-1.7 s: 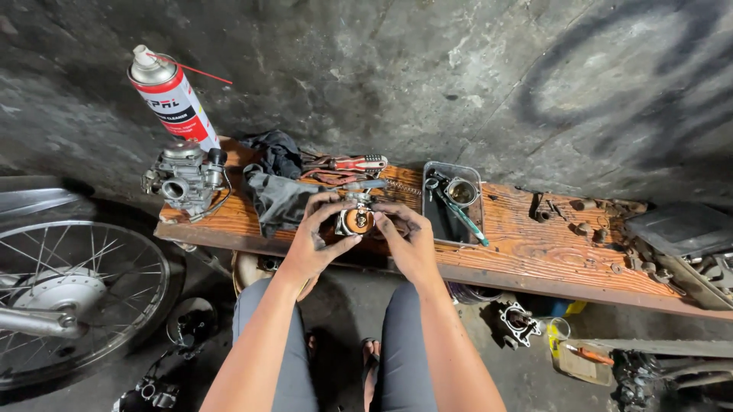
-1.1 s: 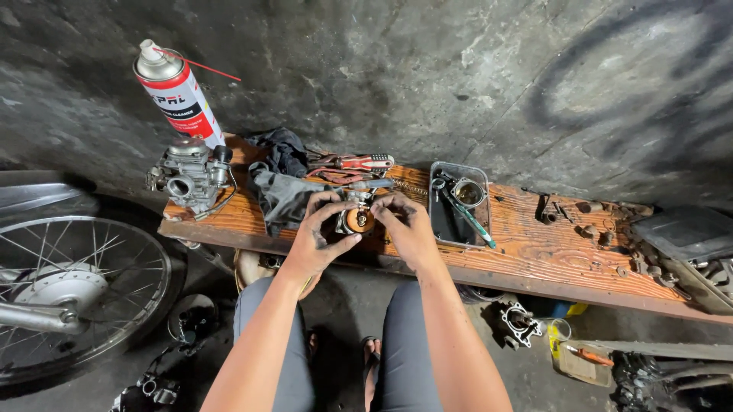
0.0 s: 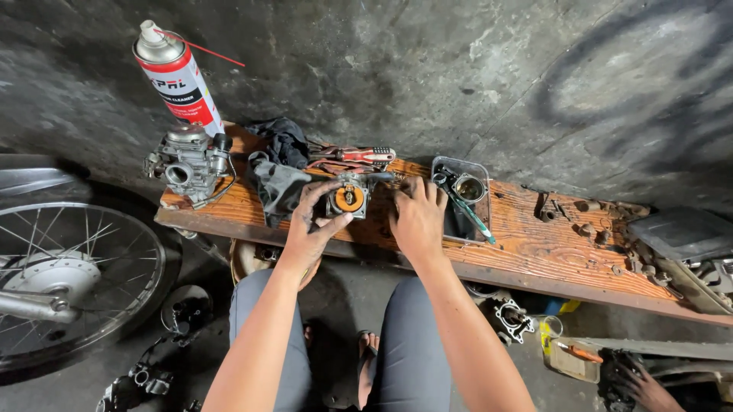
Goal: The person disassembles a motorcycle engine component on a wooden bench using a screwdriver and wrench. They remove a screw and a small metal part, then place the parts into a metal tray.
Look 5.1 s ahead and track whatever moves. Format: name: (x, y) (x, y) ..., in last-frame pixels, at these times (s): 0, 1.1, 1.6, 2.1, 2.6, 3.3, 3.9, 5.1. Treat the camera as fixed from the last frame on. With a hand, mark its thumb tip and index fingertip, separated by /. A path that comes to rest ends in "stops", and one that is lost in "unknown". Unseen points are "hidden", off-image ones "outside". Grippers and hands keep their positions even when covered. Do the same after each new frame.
orange carburetor float: (349, 199) (357, 201) (360, 203) (360, 202) (401, 201) hidden hidden (463, 190)
right hand: (393, 212)/(399, 205) (349, 213)/(375, 189) (352, 208)/(373, 193) (349, 209)/(371, 195) (386, 212)/(405, 193) (383, 216)/(391, 192) (384, 215)/(390, 190) (395, 214)/(398, 199)

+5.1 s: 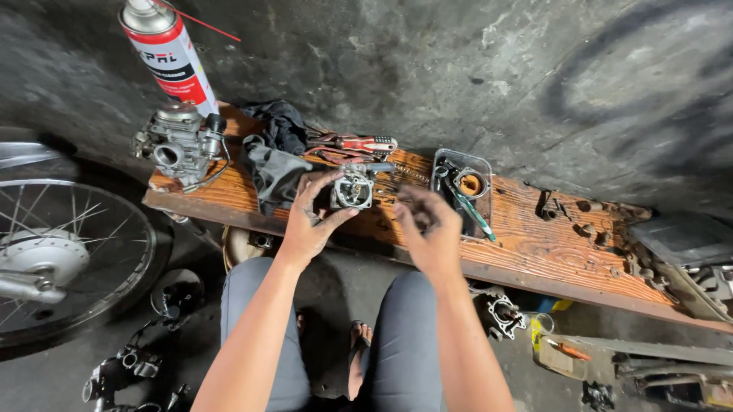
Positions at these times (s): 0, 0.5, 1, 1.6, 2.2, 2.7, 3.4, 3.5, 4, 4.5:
small metal carburetor body: (353, 189) (345, 191) (317, 188) (316, 187) (316, 188) (317, 185) (329, 168) stops
gray-handled screwdriver: (373, 167) (373, 167) (373, 167) (369, 167) (379, 193) (386, 182) (405, 182) (407, 181) (394, 185) (393, 184)
left hand: (357, 214)/(340, 176) (356, 218)/(329, 167) (331, 209)/(301, 165) (329, 207)/(299, 164) (331, 207)/(301, 163) (336, 205)/(306, 163) (349, 191)/(322, 144) stops
right hand: (396, 207)/(399, 192) (366, 214)/(366, 200) (375, 174)/(374, 164) (384, 175)/(379, 161) (417, 164)/(409, 184) (408, 161)/(412, 170) (441, 167)/(434, 176) (439, 176)/(434, 183) (427, 175)/(418, 183) (425, 175)/(421, 182)

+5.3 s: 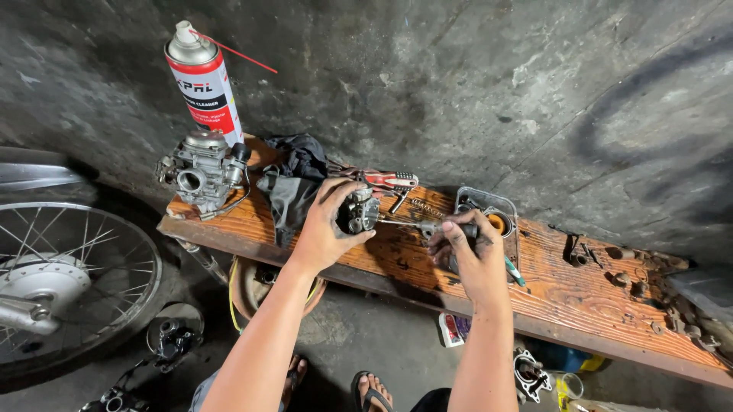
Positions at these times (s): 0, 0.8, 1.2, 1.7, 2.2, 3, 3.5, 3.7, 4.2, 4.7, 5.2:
gray-handled screwdriver: (426, 227) (421, 241) (420, 239) (421, 232) (425, 225) (431, 225) (427, 224) (428, 227) (428, 226) (430, 226) (454, 216)
right hand: (450, 220)/(451, 228) (425, 248)/(421, 250) (425, 252)/(428, 239) (414, 241)/(427, 225) (425, 235)/(439, 220) (433, 222)/(439, 207) (431, 234)/(440, 207) (439, 224)/(444, 234) (431, 237)/(442, 207) (425, 236)/(438, 207) (456, 228)/(459, 218)

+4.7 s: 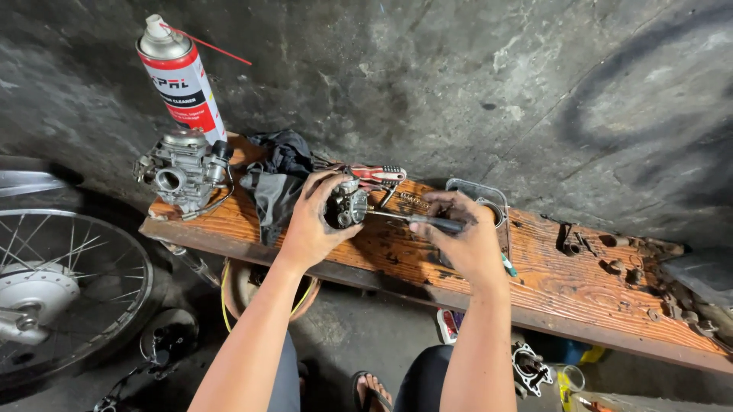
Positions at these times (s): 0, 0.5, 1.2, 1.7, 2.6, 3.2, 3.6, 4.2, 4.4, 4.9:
gray-handled screwdriver: (417, 219) (441, 207) (397, 197) (400, 208) (403, 207) (405, 206) (404, 205) (506, 215) (497, 213) (452, 194)
right hand: (412, 229)/(425, 199) (444, 219)/(447, 209) (393, 209)/(395, 195) (373, 218)/(374, 207) (372, 218)/(375, 210) (374, 217)/(377, 208) (378, 218)/(379, 210) (478, 220)/(483, 217) (475, 223)/(478, 218) (441, 203)/(445, 185)

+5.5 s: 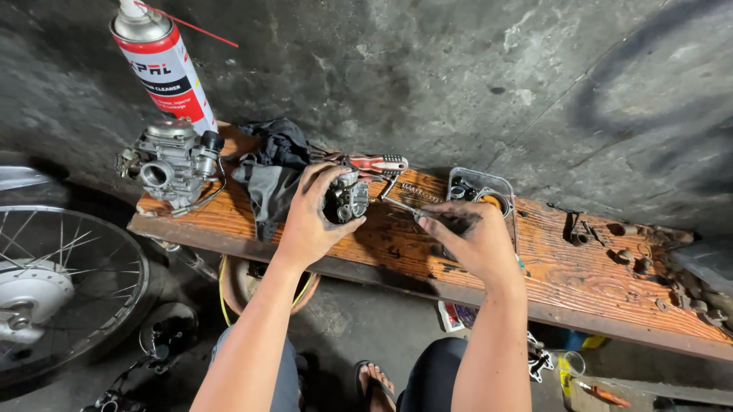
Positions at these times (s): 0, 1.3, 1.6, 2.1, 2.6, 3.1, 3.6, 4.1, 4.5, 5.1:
gray-handled screwdriver: (424, 214) (417, 215) (414, 211) (415, 211) (408, 194) (388, 190) (385, 192) (384, 192) (383, 193) (427, 187)
right hand: (423, 230)/(425, 217) (414, 221)/(419, 214) (409, 219)/(416, 211) (415, 221)/(422, 212) (394, 201)/(399, 207) (374, 208)/(378, 199) (377, 207)/(380, 202) (378, 206)/(377, 198) (379, 207)/(386, 210) (423, 207)/(424, 203)

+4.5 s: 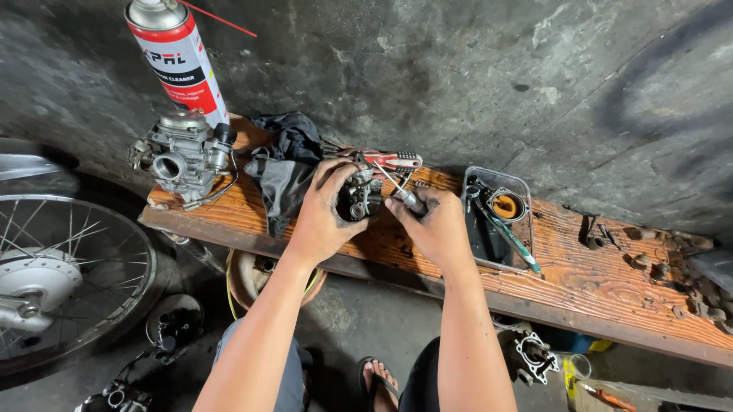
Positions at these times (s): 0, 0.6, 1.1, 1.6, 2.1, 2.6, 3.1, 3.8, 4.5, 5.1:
small metal carburetor body: (360, 195) (359, 195) (360, 196) (309, 167) (308, 166) (299, 168) (302, 167) (322, 175) (326, 177) (331, 177)
gray-handled screwdriver: (407, 196) (452, 190) (515, 191) (391, 204) (385, 207) (379, 212) (371, 217) stops
red-handled pliers: hidden (360, 166) (360, 166) (360, 166) (360, 166) (355, 160) (351, 142) (384, 117) (449, 194) (391, 211)
left hand: (367, 220)/(360, 171) (374, 220)/(363, 169) (376, 218)/(361, 169) (334, 180)/(282, 150) (337, 180)/(280, 150) (325, 176)/(267, 155) (327, 177)/(269, 155) (350, 185)/(299, 152) (354, 193)/(305, 156) (354, 196)/(311, 155)
right hand: (393, 207)/(399, 209) (437, 207)/(438, 203) (495, 204)/(507, 189) (394, 210)/(396, 197) (361, 190)/(364, 177) (361, 167)/(372, 164) (381, 145)/(381, 148) (424, 135)/(405, 132) (409, 210)/(416, 220) (371, 207)/(377, 218)

